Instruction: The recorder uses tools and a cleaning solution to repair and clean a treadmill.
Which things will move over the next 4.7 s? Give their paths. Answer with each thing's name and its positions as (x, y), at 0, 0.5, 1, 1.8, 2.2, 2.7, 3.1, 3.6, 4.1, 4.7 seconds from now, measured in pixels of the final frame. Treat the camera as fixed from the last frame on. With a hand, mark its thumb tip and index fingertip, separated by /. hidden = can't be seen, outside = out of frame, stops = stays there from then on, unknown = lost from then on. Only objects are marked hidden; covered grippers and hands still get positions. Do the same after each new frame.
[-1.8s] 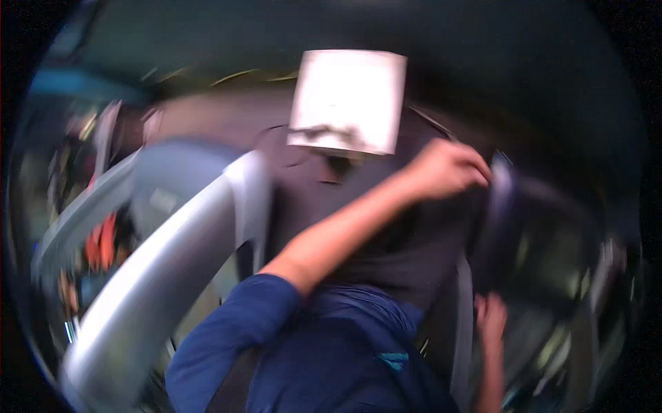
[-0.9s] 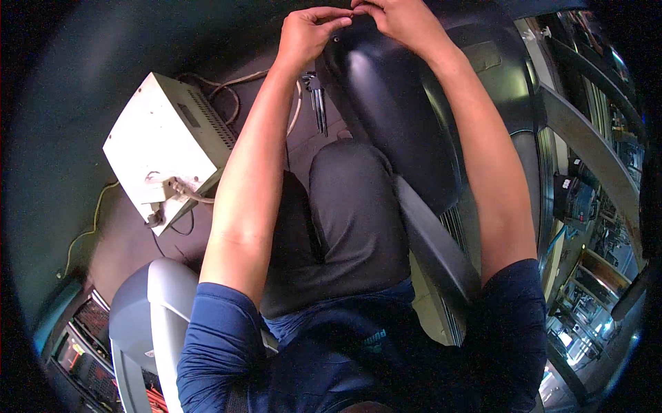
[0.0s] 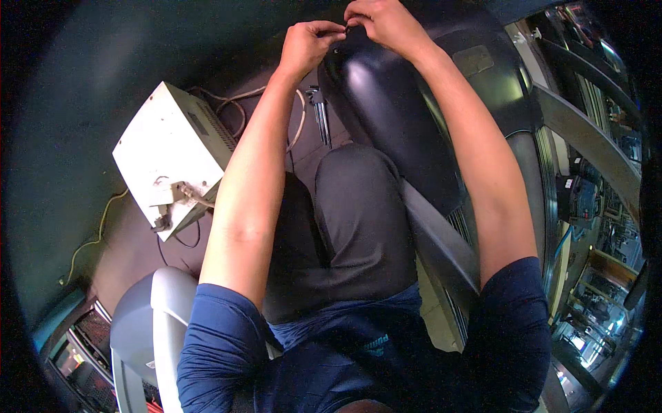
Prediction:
L-shaped hex key: (346, 26) (344, 24) (337, 24) (335, 12) (339, 18) (344, 19) (341, 15) (347, 17) (352, 18) (352, 15)
left hand: (345, 37)/(341, 29) (349, 36)/(341, 29) (341, 32)/(341, 25) (340, 30)/(342, 22) (338, 30)/(339, 18) (344, 35)/(334, 29) (338, 39)/(332, 33) (346, 42)/(339, 32) (355, 71)/(330, 73) (358, 72)/(336, 77)
right hand: (353, 21)/(353, 17) (350, 17)/(347, 14) (342, 20)/(347, 17) (343, 10)/(345, 5) (342, 26)/(340, 18) (339, 24)/(338, 19) (331, 30)/(331, 19) (334, 29)/(336, 23) (336, 28)/(341, 29) (339, 29)/(346, 29)

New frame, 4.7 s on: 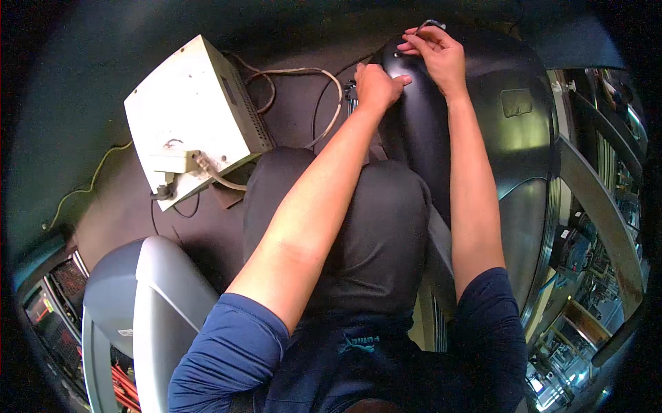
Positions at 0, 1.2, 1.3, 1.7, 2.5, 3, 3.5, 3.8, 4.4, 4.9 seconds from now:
L-shaped hex key: (424, 25) (435, 31) (432, 30) (425, 24) (433, 27) (428, 23) (430, 27) (431, 23) (518, 112) (493, 212)
black treadmill motor cover: (482, 129) (482, 129) (482, 129) (482, 129) (482, 129) (482, 129) (482, 129) (482, 129) (481, 147) (476, 147)
left hand: (408, 81)/(382, 79) (420, 91)/(390, 84) (422, 93)/(388, 81) (420, 93)/(384, 77) (418, 92)/(384, 77) (418, 92)/(384, 78) (419, 92)/(384, 77) (419, 91)/(387, 50) (413, 82)/(390, 44) (410, 80)/(388, 43)
right hand: (407, 35)/(413, 36) (412, 36)/(422, 42) (409, 36)/(420, 41) (404, 36)/(414, 40) (406, 37)/(418, 41) (406, 35)/(412, 37) (407, 36)/(414, 36) (410, 35)/(412, 32) (509, 119)/(510, 126) (482, 198)/(482, 214)

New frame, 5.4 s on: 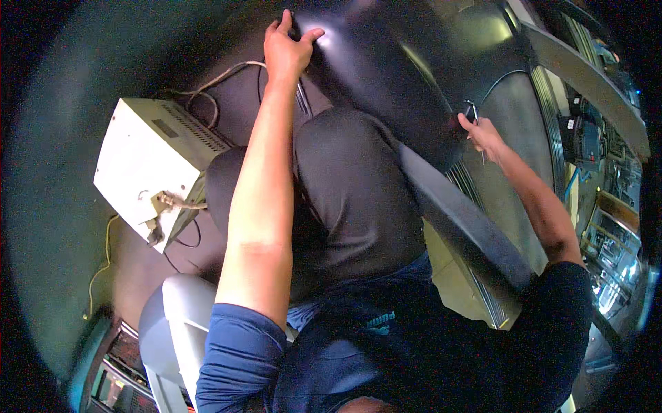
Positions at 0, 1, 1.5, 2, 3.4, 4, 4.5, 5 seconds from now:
L-shaped hex key: (476, 120) (496, 123) (481, 180) (470, 184) (467, 172) (459, 186) (451, 176) (452, 176)
black treadmill motor cover: (414, 60) (397, 81) (390, 95) (388, 93) (427, 89) stops
left hand: (323, 31)/(283, 13) (306, 35)/(274, 15) (300, 34)/(271, 17) (300, 33)/(270, 16) (443, 187)/(449, 179) (439, 184)/(450, 182) (445, 180)/(453, 177) (437, 183)/(442, 180)
right hand: (458, 115)/(471, 132) (488, 116)/(490, 120) (476, 180)/(472, 175) (467, 186)/(464, 180) (453, 186)/(464, 182) (477, 205)/(473, 195) (476, 193)/(474, 183) (585, 37)/(566, 12)

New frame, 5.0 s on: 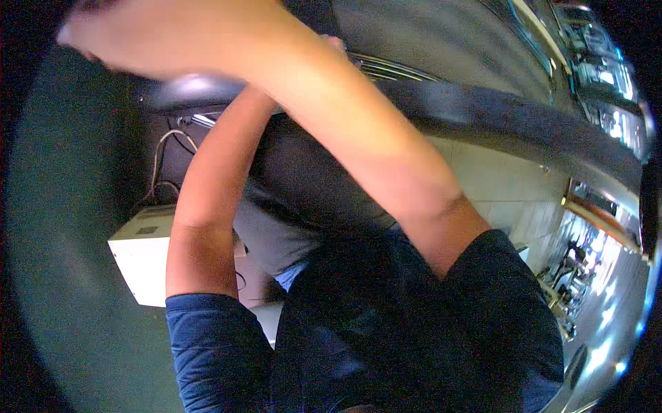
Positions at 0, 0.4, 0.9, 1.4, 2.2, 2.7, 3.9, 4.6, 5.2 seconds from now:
L-shaped hex key: (346, 72) (349, 71) (344, 73) (345, 84) (355, 82) (340, 82) (355, 80) (352, 84) (344, 89)
left hand: (342, 89)/(347, 81) (347, 80)/(353, 76) (338, 88)/(345, 84) (328, 94)/(333, 91) (333, 95)/(337, 91) (329, 90)/(338, 87) (335, 88)/(345, 87) (322, 96)/(334, 91) (323, 92)/(330, 87)

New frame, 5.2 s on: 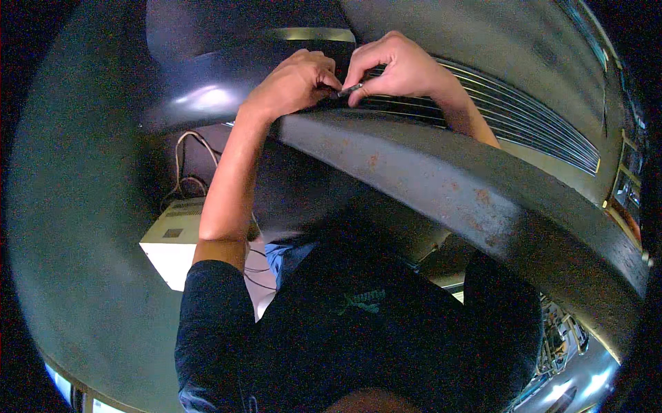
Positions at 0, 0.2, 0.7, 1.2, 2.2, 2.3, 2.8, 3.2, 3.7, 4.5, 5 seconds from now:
L-shaped hex key: (351, 90) (361, 95) (372, 97) (367, 88) (362, 88) (361, 88) (374, 77) (380, 80) (375, 82) (371, 84) (384, 78)
black treadmill motor cover: (243, 41) (243, 41) (243, 41) (243, 41) (239, 37) (237, 40) (248, 48) (255, 59) stops
left hand: (329, 92)/(338, 85) (332, 89)/(341, 84) (365, 89)/(374, 70) (139, 96)/(114, 112) (151, 99)/(149, 119) (150, 103)/(148, 122) (139, 102)/(138, 123) stops
right hand: (355, 98)/(351, 87) (354, 101)/(341, 96) (365, 98)/(352, 96) (365, 89)/(357, 85) (360, 85)/(350, 85) (357, 87)/(347, 86) (360, 87)/(357, 79) (359, 105)/(364, 91) (362, 105)/(365, 93) (358, 105)/(358, 93) (362, 97)/(367, 89)

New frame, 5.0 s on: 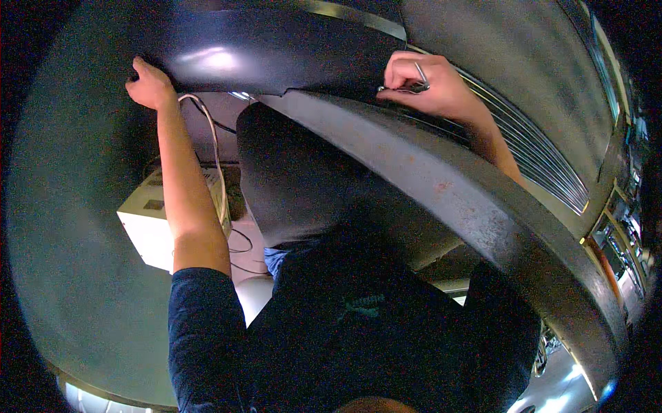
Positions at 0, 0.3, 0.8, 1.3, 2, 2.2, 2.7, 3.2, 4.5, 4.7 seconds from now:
L-shaped hex key: (418, 83) (412, 77) (411, 86) (406, 92) (421, 81) (410, 66) (418, 26) (402, 13) (385, 49) (387, 52)
right hand: (390, 97)/(398, 90) (393, 96)/(392, 88) (387, 95)/(387, 86) (384, 95)/(386, 87) (385, 100)/(386, 91) (380, 96)/(383, 88) (405, 39)/(406, 40) (375, 28)/(382, 32) (375, 83)/(368, 79) (375, 84)/(369, 82)

